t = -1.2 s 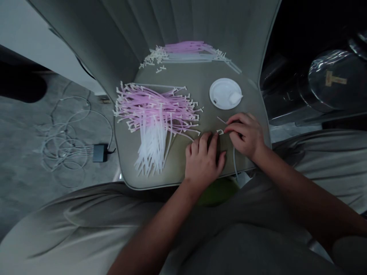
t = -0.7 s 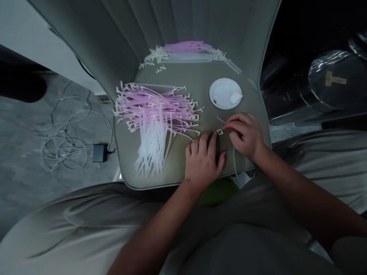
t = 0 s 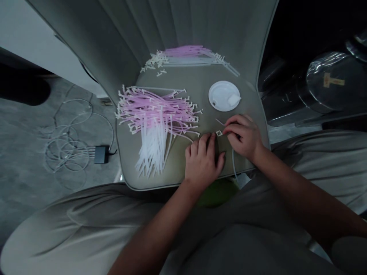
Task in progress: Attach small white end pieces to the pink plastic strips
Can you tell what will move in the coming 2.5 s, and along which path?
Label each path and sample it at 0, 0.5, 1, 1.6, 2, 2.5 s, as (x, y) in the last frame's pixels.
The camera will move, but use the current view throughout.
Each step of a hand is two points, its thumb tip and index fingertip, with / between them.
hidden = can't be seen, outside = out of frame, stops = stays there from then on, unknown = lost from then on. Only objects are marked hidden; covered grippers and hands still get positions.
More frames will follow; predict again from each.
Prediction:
left hand: (222, 154)/(214, 134) (223, 154)/(215, 134) (223, 154)/(211, 133) (222, 154)/(213, 134) (223, 155)/(214, 136) (220, 172)/(212, 152)
right hand: (230, 131)/(224, 136) (229, 132)/(224, 135) (229, 132)/(222, 132) (230, 130)/(224, 134) (244, 119)/(237, 121) (255, 129)/(251, 126)

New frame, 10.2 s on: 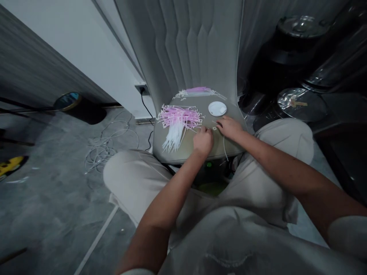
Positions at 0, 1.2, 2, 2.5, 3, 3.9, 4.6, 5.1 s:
thin pink plastic strip: (225, 128) (227, 125) (224, 124) (225, 125) (224, 126) (220, 136) stops
small white end piece: hidden (208, 127) (211, 126) (211, 127) (211, 129) (203, 131) (204, 134) (205, 135)
left hand: (211, 133)/(211, 132) (208, 127)/(207, 127) (212, 124)/(212, 126) (212, 126)/(213, 127) (212, 131)/(213, 128) (203, 130)/(202, 130) (204, 134)/(204, 134) (204, 135)/(203, 136)
right hand: (217, 126)/(217, 125) (216, 122)/(218, 127) (214, 125)/(215, 129) (214, 127)/(212, 130) (214, 128)/(211, 130) (210, 136)/(207, 134) (208, 139)/(207, 139) (210, 136)/(208, 136)

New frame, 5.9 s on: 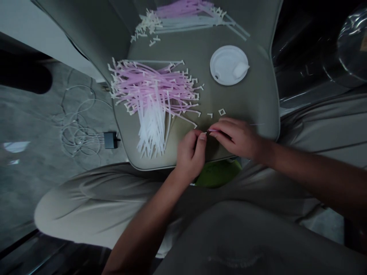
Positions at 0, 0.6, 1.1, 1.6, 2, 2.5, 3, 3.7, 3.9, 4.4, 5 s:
right hand: (212, 135)/(209, 134) (212, 135)/(211, 139) (212, 136)/(214, 143) stops

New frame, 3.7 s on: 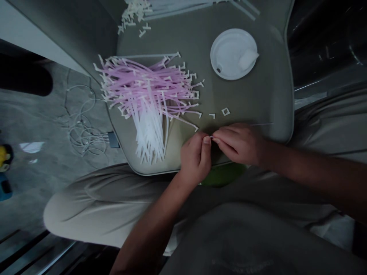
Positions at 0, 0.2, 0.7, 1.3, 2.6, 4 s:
left hand: (208, 139)/(212, 145) (208, 139)/(211, 145) (209, 139)/(212, 145) (209, 139)/(212, 146) (212, 140)/(207, 152) (209, 139)/(210, 140)

